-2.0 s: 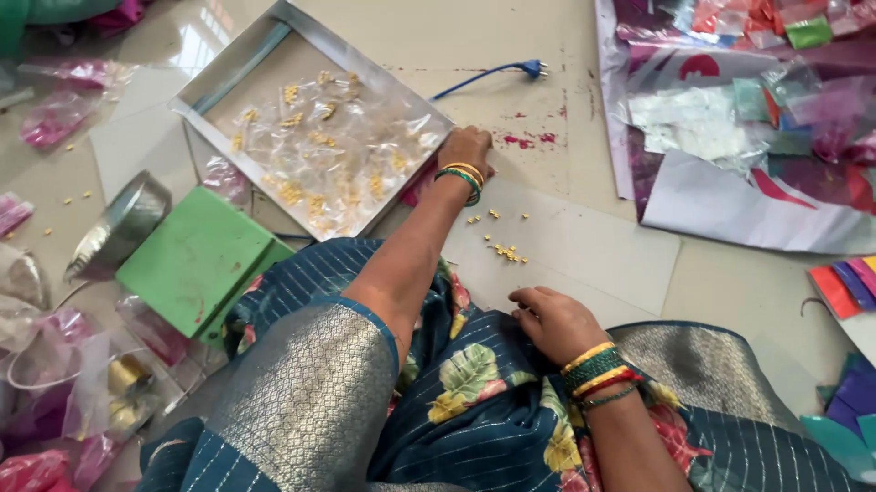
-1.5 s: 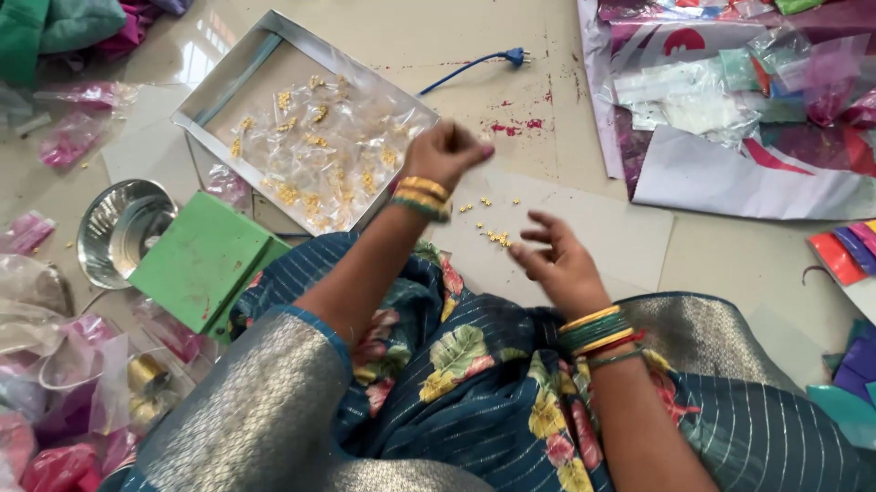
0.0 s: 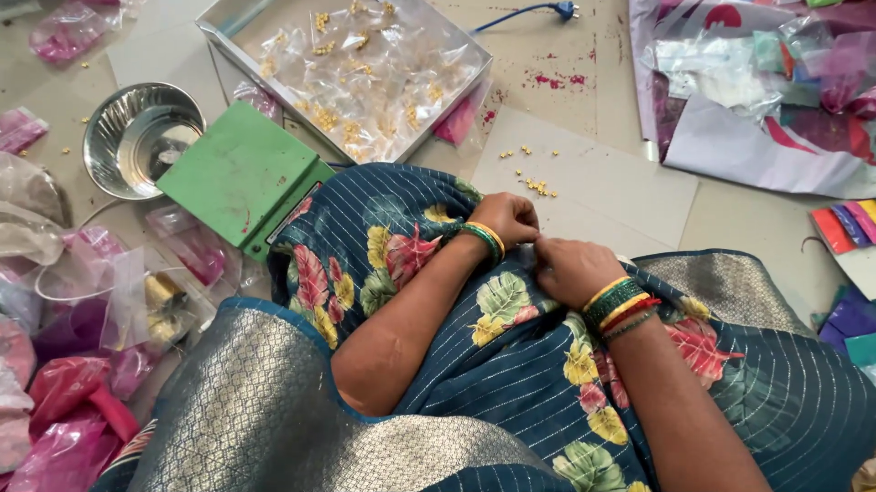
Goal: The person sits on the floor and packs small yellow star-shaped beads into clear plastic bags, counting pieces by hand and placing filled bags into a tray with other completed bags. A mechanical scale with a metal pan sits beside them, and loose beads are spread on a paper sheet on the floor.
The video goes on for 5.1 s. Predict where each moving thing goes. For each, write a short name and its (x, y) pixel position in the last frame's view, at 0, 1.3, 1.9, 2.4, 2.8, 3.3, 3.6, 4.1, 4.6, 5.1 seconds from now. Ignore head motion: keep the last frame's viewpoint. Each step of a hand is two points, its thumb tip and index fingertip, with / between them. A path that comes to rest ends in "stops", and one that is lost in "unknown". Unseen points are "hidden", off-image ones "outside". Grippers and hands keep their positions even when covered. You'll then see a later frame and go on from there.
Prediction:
small clear plastic bag: (535, 235) (512, 187) (498, 183) (498, 183) (497, 184) (489, 176) (484, 176) (500, 171) (526, 172) (556, 190)
left hand: (535, 236)/(532, 227) (541, 206)/(526, 164) (529, 189)/(506, 157) (530, 189)/(508, 160) (531, 189)/(506, 161) (519, 171)/(490, 153) (514, 167)/(483, 153) (526, 168)/(497, 152) (552, 183)/(535, 147) (570, 216)/(577, 178)
right hand: (541, 274)/(542, 264) (558, 207)/(557, 194) (546, 211)/(551, 203) (549, 209)/(554, 204) (564, 175)/(568, 169) (568, 155)/(569, 150) (536, 174)/(543, 169) (538, 172)/(539, 163) (575, 143)/(578, 132) (589, 179)/(575, 170)

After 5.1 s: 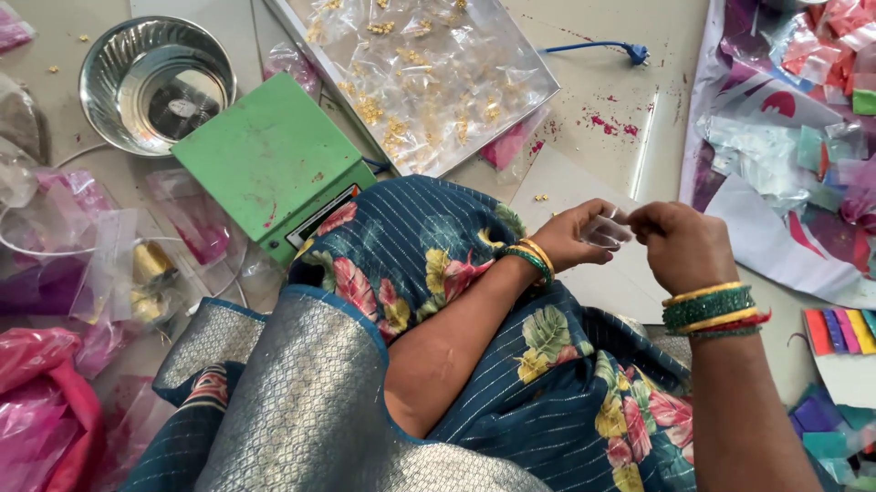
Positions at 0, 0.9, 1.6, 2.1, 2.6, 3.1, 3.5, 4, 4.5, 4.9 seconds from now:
small clear plastic bag: (606, 230) (604, 271) (598, 274) (537, 173) (551, 168) (550, 172) (556, 179) (558, 184) (564, 189) (572, 232)
bunch of yellow star beads: (571, 232) (571, 232) (571, 232) (571, 232) (571, 232) (571, 232) (571, 232) (571, 232) (567, 225) (596, 280)
left hand: (611, 257)/(625, 222) (602, 241)/(626, 260) (607, 239)/(627, 261) (503, 141)/(545, 139) (517, 138)/(561, 138) (517, 140)/(559, 142) (525, 144)/(566, 148) (530, 148)/(569, 153) (537, 149)/(575, 160) (563, 178)/(597, 214)
right hand: (647, 229)/(634, 216) (640, 281)/(636, 275) (631, 293)/(628, 276) (585, 246)/(582, 231) (538, 190)/(544, 192) (604, 185)/(607, 181) (559, 215)/(565, 206) (576, 207)/(575, 205) (566, 224)/(568, 221) (606, 273)/(600, 267)

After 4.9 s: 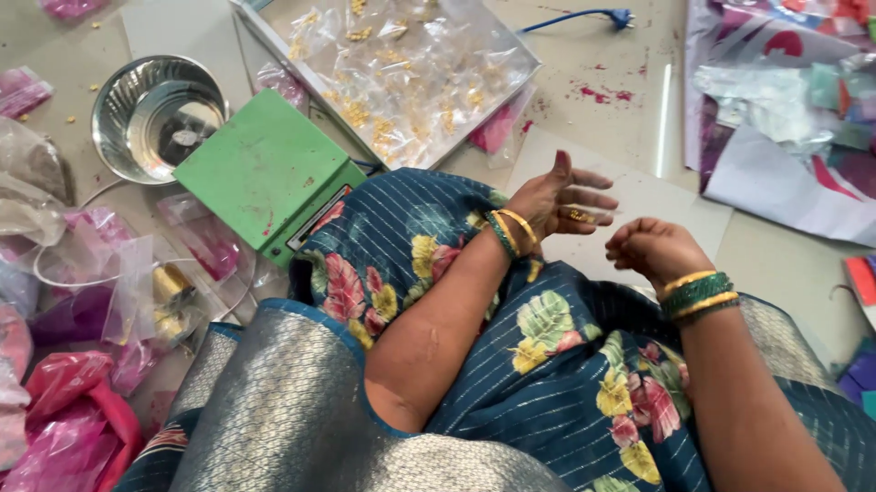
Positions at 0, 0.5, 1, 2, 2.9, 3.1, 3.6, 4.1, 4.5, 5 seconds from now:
small clear plastic bag: (580, 205) (589, 225) (585, 221) (549, 190) (547, 199) stops
bunch of yellow star beads: (616, 253) (603, 241) (599, 233) (559, 195) (560, 206) stops
left hand: (562, 151)/(606, 184) (583, 172)/(609, 212) (579, 172)/(606, 209) (549, 176)/(549, 167) (549, 166)/(555, 180) (553, 168)/(557, 182) (550, 163)/(556, 179) (548, 167)/(554, 179) stops
right hand: (626, 245)/(619, 240) (633, 222)/(620, 214) (655, 214)/(640, 190) (574, 222)/(570, 206) (584, 215)/(584, 211) (603, 195)/(603, 191) (621, 181)/(618, 170) (580, 223)/(588, 221) (593, 204)/(586, 199) (611, 178)/(613, 176)

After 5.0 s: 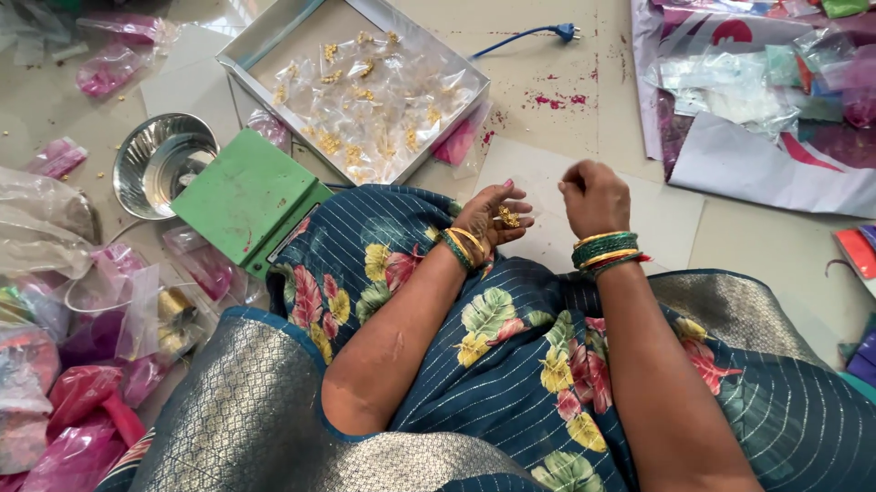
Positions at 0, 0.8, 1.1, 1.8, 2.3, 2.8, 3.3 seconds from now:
small clear plastic bag: (509, 213) (531, 213) (559, 264) (310, 28) (338, 44) hidden hidden
bunch of yellow star beads: (508, 217) (524, 210) (453, 149) (317, 34) hidden hidden hidden
left hand: (509, 182)/(518, 194) (538, 216)/(545, 207) (560, 262)/(562, 254) (297, 19)/(295, 14) (331, 27)/(312, 41) (448, 277)/(453, 261) (452, 337)/(462, 295)
right hand: (567, 182)/(569, 180) (545, 217)/(554, 212) (567, 263)/(572, 253) (529, 290)/(536, 240) (525, 282)/(532, 232) (525, 280)/(512, 233) (524, 295)/(517, 280)

